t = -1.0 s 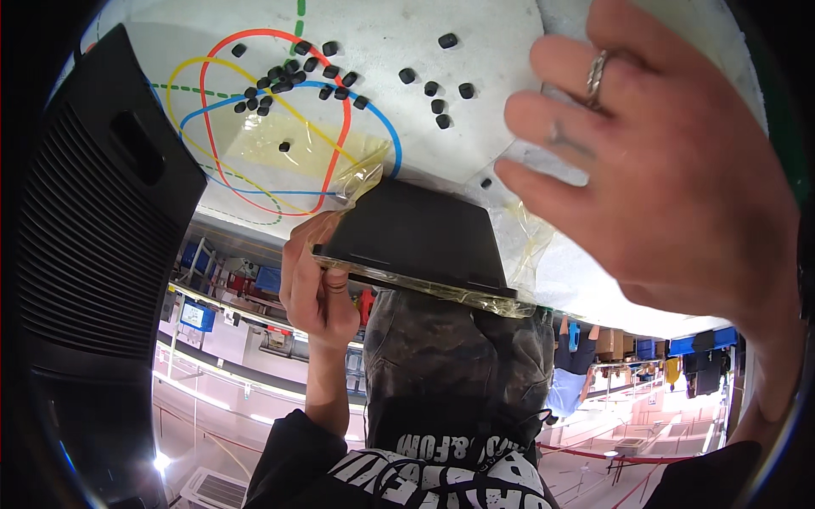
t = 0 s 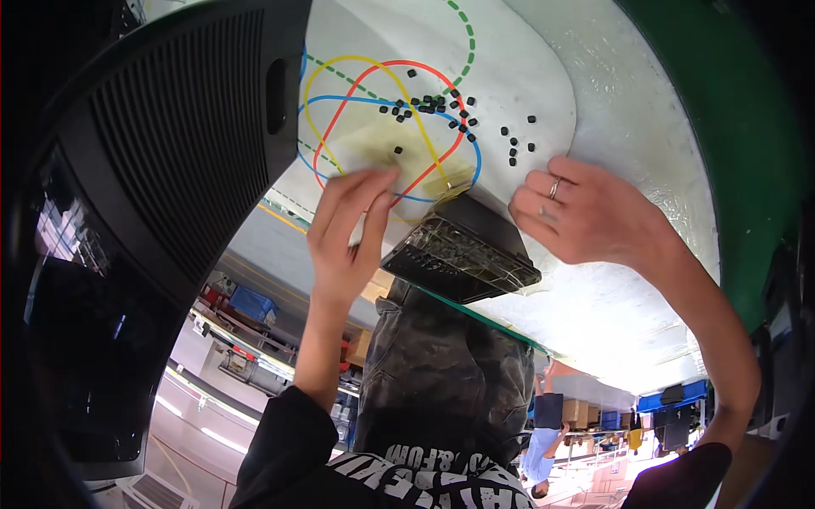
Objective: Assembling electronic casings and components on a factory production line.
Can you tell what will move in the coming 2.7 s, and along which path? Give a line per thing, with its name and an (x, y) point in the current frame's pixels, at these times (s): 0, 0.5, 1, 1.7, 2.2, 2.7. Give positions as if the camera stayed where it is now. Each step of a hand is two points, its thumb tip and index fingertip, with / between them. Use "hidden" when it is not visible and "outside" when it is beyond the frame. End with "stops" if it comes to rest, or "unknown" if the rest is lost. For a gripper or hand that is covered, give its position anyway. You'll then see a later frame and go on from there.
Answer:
left hand: (387, 197)/(392, 173) (396, 147)/(411, 135) (464, 164)/(439, 74) (500, 161)/(528, 115) (359, 131)/(360, 86) unknown
right hand: (547, 213)/(541, 214) (492, 122)/(474, 119) (530, 150)/(491, 57) (689, 174)/(677, 98) (610, 391)/(632, 367) (545, 379)/(555, 369)

